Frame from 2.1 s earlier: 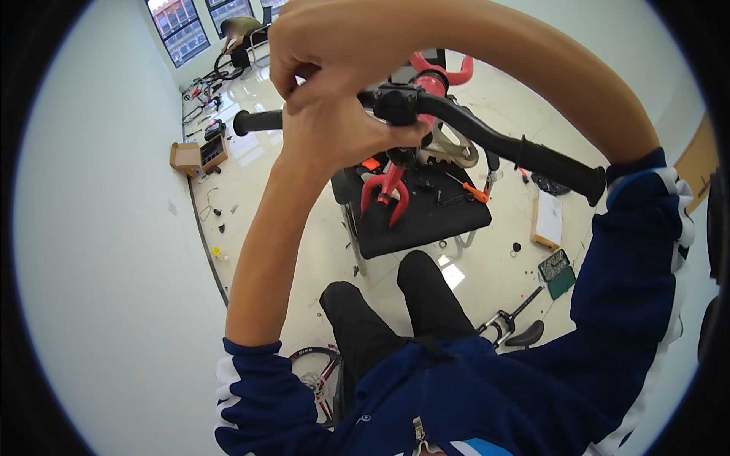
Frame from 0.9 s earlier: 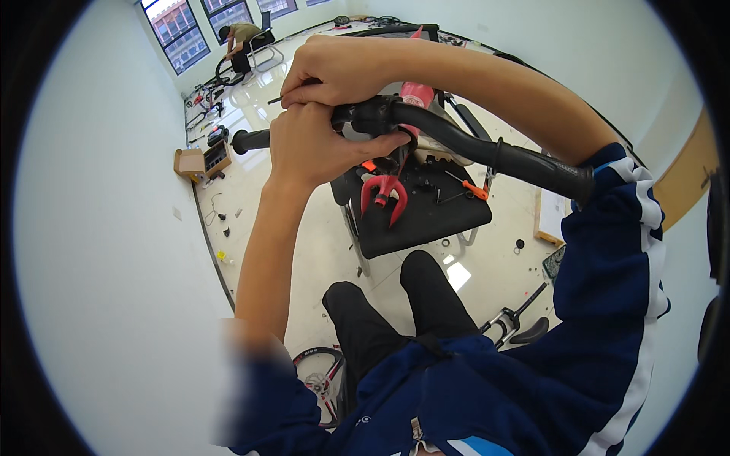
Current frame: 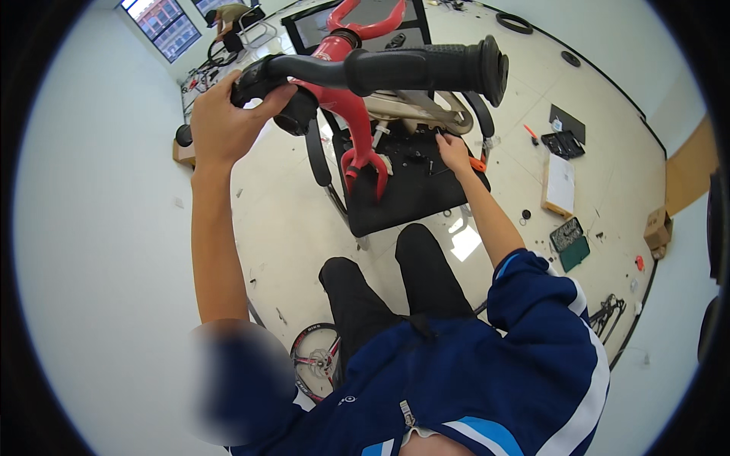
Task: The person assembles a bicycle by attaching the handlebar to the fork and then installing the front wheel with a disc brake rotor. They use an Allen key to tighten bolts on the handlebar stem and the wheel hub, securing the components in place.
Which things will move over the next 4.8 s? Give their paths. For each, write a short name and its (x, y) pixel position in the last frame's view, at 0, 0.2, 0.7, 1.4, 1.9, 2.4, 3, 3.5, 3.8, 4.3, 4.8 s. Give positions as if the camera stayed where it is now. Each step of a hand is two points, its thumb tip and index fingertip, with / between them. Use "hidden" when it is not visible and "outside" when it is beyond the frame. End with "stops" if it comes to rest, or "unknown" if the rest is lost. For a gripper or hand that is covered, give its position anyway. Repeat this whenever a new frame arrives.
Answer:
red bicycle frame with fork and black handlebar: (351, 108) (339, 114) (351, 104) (442, 125) (492, 191) (541, 169) (211, 184) (235, 252) (268, 274) (285, 290) (276, 299)
left hand: (289, 89)/(260, 88) (277, 90)/(247, 88) (320, 93)/(279, 47) (400, 186)/(372, 155) (395, 186)/(390, 165) (405, 138)/(395, 142) (196, 297)/(201, 309) (248, 326)/(252, 338) (274, 332)/(275, 344) (295, 344)/(296, 354) (286, 333)/(287, 344)
right hand: (437, 138)/(441, 138) (427, 112)/(423, 110) (398, 175)/(397, 132) (469, 228)/(491, 241) (529, 299)/(538, 315) (568, 299)/(568, 314) (310, 106)/(326, 114) (411, 184)/(403, 174) (482, 243)/(479, 241) (509, 279)/(509, 282) (526, 310)/(527, 314)

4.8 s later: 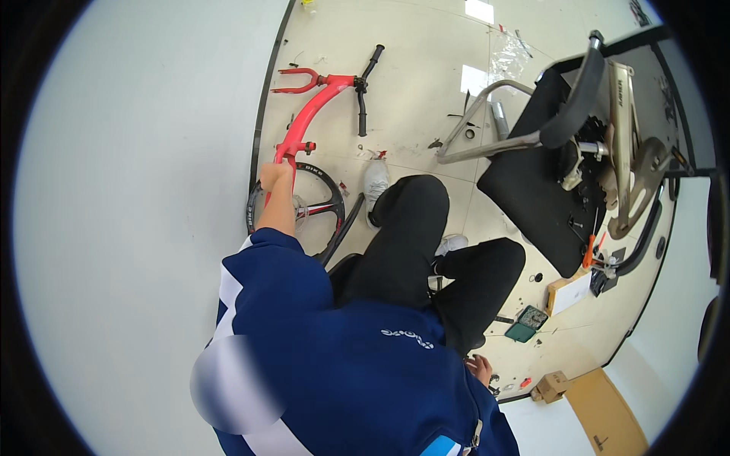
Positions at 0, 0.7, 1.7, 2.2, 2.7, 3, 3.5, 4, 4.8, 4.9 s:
red bicycle frame with fork and black handlebar: (307, 114) (304, 90) (306, 82) stops
black three-spoke wheel with brake rotor: (298, 210) (298, 210) (301, 214) (271, 184) (363, 61) (594, 134) (594, 173) (590, 159) stops
left hand: (284, 159)/(275, 169) (266, 145)/(262, 139) (295, 223)/(298, 226) (260, 179)/(259, 186) (283, 47)/(276, 74) (574, 78)/(562, 84) (587, 142)/(575, 139) (582, 128)/(574, 113) (332, 154)/(330, 148) (355, 153)/(353, 146)
right hand: (478, 355)/(474, 354) (503, 350)/(498, 351) (499, 332)/(493, 332) (474, 314)/(469, 313) (511, 281)/(506, 278) (560, 235)/(562, 231) (560, 223)/(568, 219) (556, 221)/(561, 220) (576, 182)/(577, 177) (587, 188)/(589, 184)

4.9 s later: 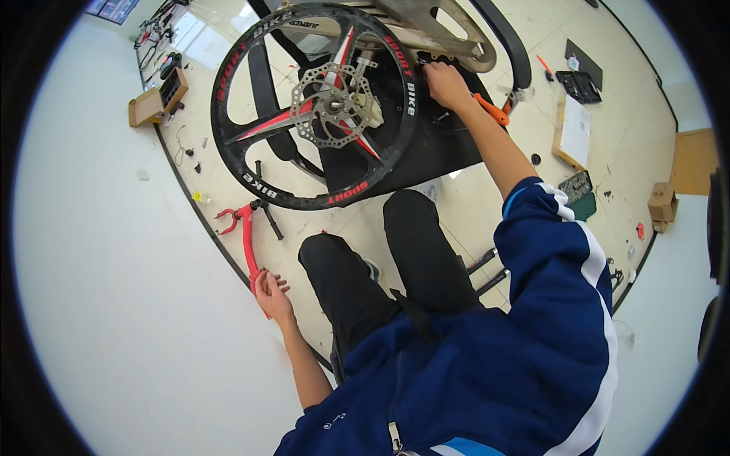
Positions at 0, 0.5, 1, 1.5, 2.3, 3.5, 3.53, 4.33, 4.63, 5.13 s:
black Allen key: (424, 65) (386, 228) (394, 236) (398, 244) hidden hidden hidden (434, 183) (373, 87) (359, 99)
left hand: (267, 274)/(267, 269) (383, 229)/(381, 227) (395, 241)/(392, 239) (393, 247)/(393, 243) (311, 229)/(318, 222) (323, 229)/(327, 224) (322, 230)/(327, 225) (343, 193)/(346, 189) (317, 117)/(291, 101) (332, 124)/(291, 105)
right hand: (430, 77)/(428, 72) (396, 236)/(391, 230) (402, 242)/(397, 234) (404, 248)/(399, 253) (398, 206)/(396, 212) (409, 200)/(413, 214) (409, 200)/(412, 214) (433, 187)/(429, 194) (381, 95)/(378, 93) (361, 106)/(355, 93)

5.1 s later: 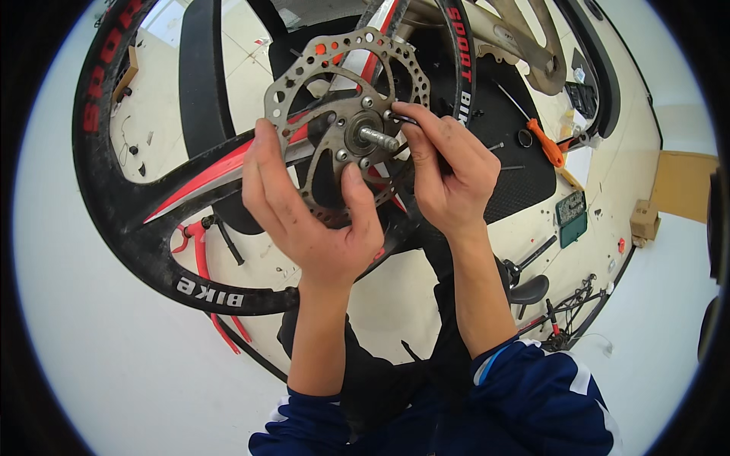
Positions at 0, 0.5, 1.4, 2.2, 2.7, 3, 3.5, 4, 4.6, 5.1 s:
black three-spoke wheel with brake rotor: (363, 132) (368, 132) (362, 131) (368, 129) (371, 124) (373, 121) (378, 122) (383, 122) (381, 120) (388, 119)
black Allen key: (405, 119) (398, 123) (401, 121) (410, 117) (436, 89) (368, 105) (376, 84) (403, 100) (409, 53) (410, 29)
left hand: (347, 166)/(263, 126) (353, 157)/(272, 128) (347, 147)/(262, 125) (356, 149)/(270, 125) (359, 146)/(280, 123) (361, 147)/(281, 121) (363, 147)/(291, 119) (364, 146)/(292, 118) (365, 144)/(291, 116) (370, 145)/(300, 111)
right hand: (404, 130)/(401, 106) (401, 133)/(396, 108) (400, 132)/(402, 112) (408, 105)/(420, 93) (477, 37)/(451, 39) (384, 122)/(383, 102) (428, 109)/(417, 91) (409, 90)/(405, 74) (390, 92)/(390, 76) (393, 72)/(384, 40)

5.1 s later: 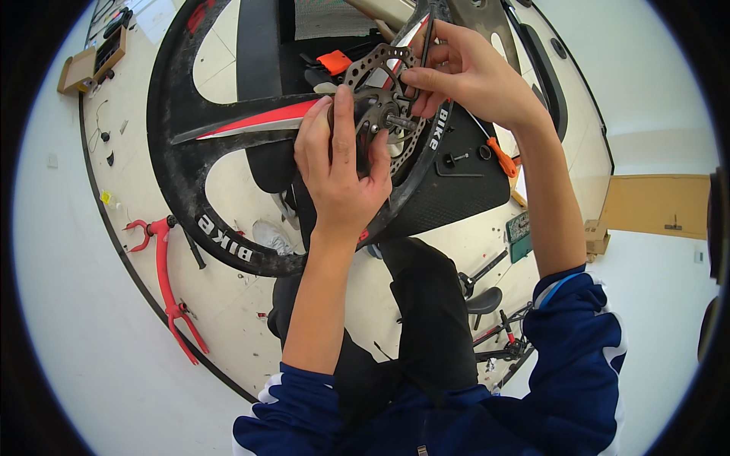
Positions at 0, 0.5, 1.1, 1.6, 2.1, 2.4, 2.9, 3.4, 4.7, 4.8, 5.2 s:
black Allen key: (425, 51) (472, 64) (449, 66) (436, 62) (448, 99) (456, 113) (436, 109) (425, 109) (414, 132) (417, 132) (437, 99)
right hand: (409, 78)/(404, 55) (431, 83)/(432, 70) (419, 88)/(422, 81) (416, 75)/(414, 76) (441, 92)/(436, 80) (425, 123)/(427, 122) (417, 114)/(415, 118) (414, 127)/(415, 119) (434, 117)/(431, 131) (435, 117)/(429, 131) (412, 102)/(420, 117)

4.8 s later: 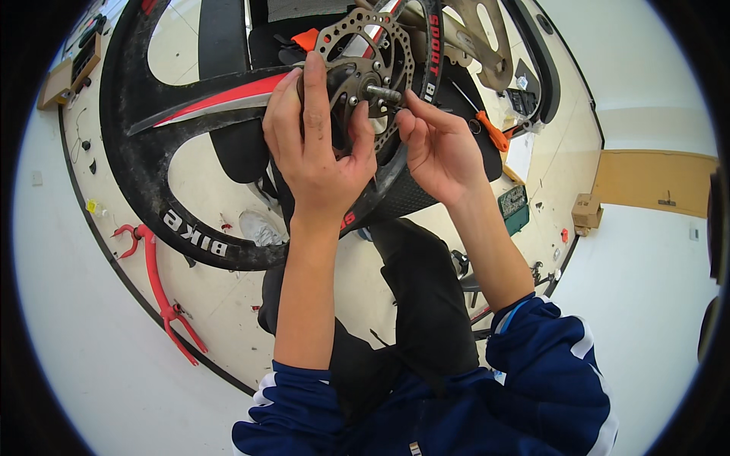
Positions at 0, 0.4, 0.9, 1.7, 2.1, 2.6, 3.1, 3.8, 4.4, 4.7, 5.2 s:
black Allen key: (400, 107) (421, 70) (428, 90) (446, 91) (454, 120) (447, 156) (387, 98) (388, 102) (387, 103) (390, 98) (447, 135)
left hand: (357, 102)/(311, 56) (353, 106)/(312, 60) (354, 104)/(314, 56) (361, 101)/(319, 53) (403, 161)/(407, 142) (408, 164)/(413, 153) (338, 123)/(297, 79) (338, 119)/(284, 73) (346, 120)/(278, 72) (347, 116)/(282, 68) (356, 114)/(293, 65)
right hand: (419, 90)/(413, 105) (392, 74)/(402, 90) (413, 93)/(409, 103) (426, 96)/(418, 103) (419, 139)/(411, 142) (465, 151)/(475, 123) (390, 106)/(390, 113) (391, 110)/(386, 121) (383, 113)/(390, 119) (397, 108)/(406, 102) (447, 98)/(445, 105)

